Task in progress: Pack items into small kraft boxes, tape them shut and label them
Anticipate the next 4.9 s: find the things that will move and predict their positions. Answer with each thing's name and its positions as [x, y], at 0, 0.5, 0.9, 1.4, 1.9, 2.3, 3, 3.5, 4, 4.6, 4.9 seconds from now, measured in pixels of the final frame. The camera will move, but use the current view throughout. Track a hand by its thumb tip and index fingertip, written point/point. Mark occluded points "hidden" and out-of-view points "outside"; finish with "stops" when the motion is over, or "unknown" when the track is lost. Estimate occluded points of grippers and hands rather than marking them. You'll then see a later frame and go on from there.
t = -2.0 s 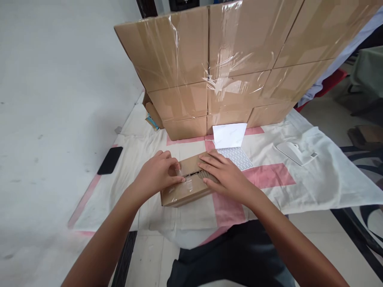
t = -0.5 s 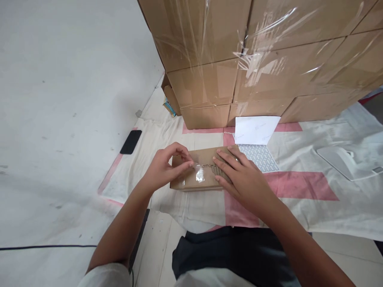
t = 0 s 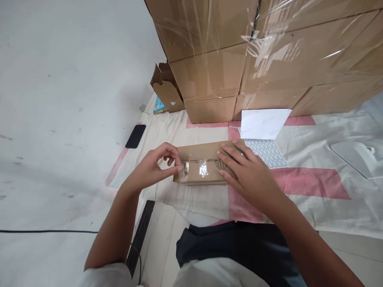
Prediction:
small taped kraft box: [206, 163] [206, 163] [206, 165] [224, 183] outside outside outside stops
small kraft box with flaps: [167, 89] [167, 89] [167, 89] [167, 89] [167, 89] [167, 89] [167, 89] [167, 89] [132, 89] [169, 162] [220, 169]
colorful snack packet: [159, 105] [159, 105] [159, 105] [159, 105] [159, 105] [159, 105] [159, 105] [159, 105] [129, 100] [163, 194] [91, 189]
left hand: [181, 167]/[175, 159] [186, 165]/[185, 143] [189, 151]/[188, 149] [204, 169]/[203, 157] [269, 182]/[269, 181] [256, 191]/[269, 183] [258, 192]/[272, 180] [149, 120]/[144, 117] [141, 95]/[144, 96] [160, 209]/[163, 190] [172, 164]/[169, 152]
right hand: [221, 169]/[217, 154] [220, 169]/[216, 155] [220, 169]/[215, 155] [257, 225]/[258, 169] unknown

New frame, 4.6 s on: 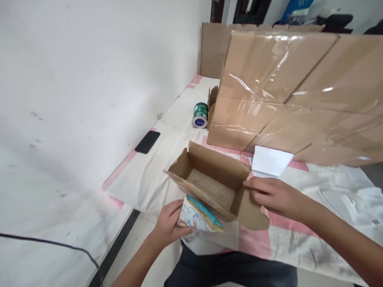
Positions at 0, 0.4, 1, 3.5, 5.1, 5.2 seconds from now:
small kraft box with flaps: [212, 185] [255, 197] [245, 222] hidden [250, 204] [250, 204]
colorful snack packet: [200, 216] [183, 188] [249, 225] hidden hidden hidden
strip of clear tape: hidden hidden hidden [376, 229] [303, 263] [294, 252]
left hand: [187, 233]/[186, 210] [234, 191]/[217, 176] [218, 213]/[213, 192] unknown
right hand: [259, 194]/[261, 206] [279, 224]/[278, 236] [295, 255]/[288, 227] [378, 226]/outside [310, 251]/[328, 267] [315, 227]/[336, 246]

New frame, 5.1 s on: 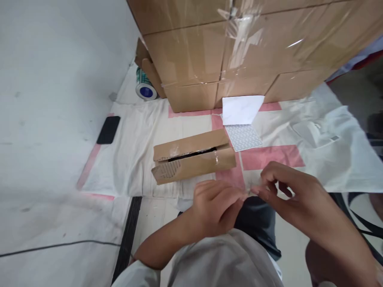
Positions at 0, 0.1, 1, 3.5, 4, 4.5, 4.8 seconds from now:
small kraft box with flaps: [193, 157] [193, 157] [195, 155] [276, 147] [247, 144] [182, 150] [182, 150]
strip of clear tape: [250, 192] [243, 186] [201, 146] hidden hidden [198, 149] [198, 149]
left hand: [236, 202]/[240, 206] [196, 197]/[198, 201] [206, 156]/[199, 146] unknown
right hand: [259, 180]/[274, 188] [266, 157]/[284, 167] [214, 155]/[207, 137] [272, 174]/[316, 151] [269, 169]/[278, 140] [251, 135]/[251, 127] [240, 122]/[245, 103]

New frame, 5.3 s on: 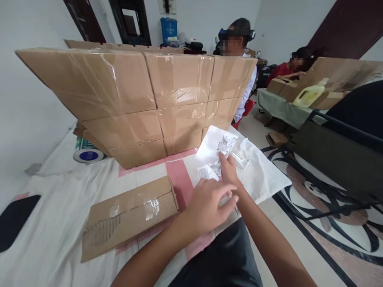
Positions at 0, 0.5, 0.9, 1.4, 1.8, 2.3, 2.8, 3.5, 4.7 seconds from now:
white label backing sheet: [217, 146] [214, 147] [212, 147] [209, 152] [210, 152] [211, 153] [210, 152] [219, 154] [213, 160]
blue patterned label sheet: [208, 173] [216, 200] [210, 199] [206, 201] [205, 203] [204, 204] [203, 192] stops
small white sticker label: hidden hidden hidden hidden hidden hidden hidden [206, 162] [198, 164]
left hand: [233, 197]/[236, 191] [208, 187]/[202, 169] [205, 189]/[200, 178] [207, 173]/[206, 167] [210, 171]/[211, 172] [209, 172]/[209, 172] [210, 167]/[211, 168] [205, 161]/[200, 162] [202, 164]/[197, 168]

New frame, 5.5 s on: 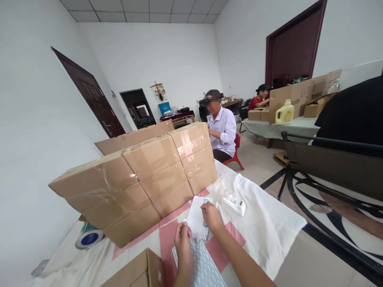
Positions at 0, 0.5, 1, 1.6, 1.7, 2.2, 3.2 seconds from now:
small kraft box with flaps: [138, 272] [138, 272] [138, 272] [138, 272] [138, 272] [138, 272] outside
small white sticker label: [185, 222] [178, 255] outside outside outside outside [160, 266]
left hand: [186, 222]/[188, 232] [176, 260]/[180, 271] outside outside outside outside outside
right hand: [205, 209]/[200, 210] [204, 204]/[202, 204] [196, 202]/[193, 203] [196, 202]/[197, 197] [197, 201]/[197, 198] outside [163, 266]/[158, 269]

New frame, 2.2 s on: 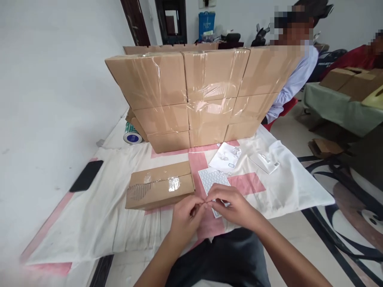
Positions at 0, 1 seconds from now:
small white sticker label: [205, 202] [195, 176]
left hand: [205, 204]/[204, 209] [143, 192]/[142, 194]
right hand: [209, 205]/[204, 206] [198, 177]/[193, 177]

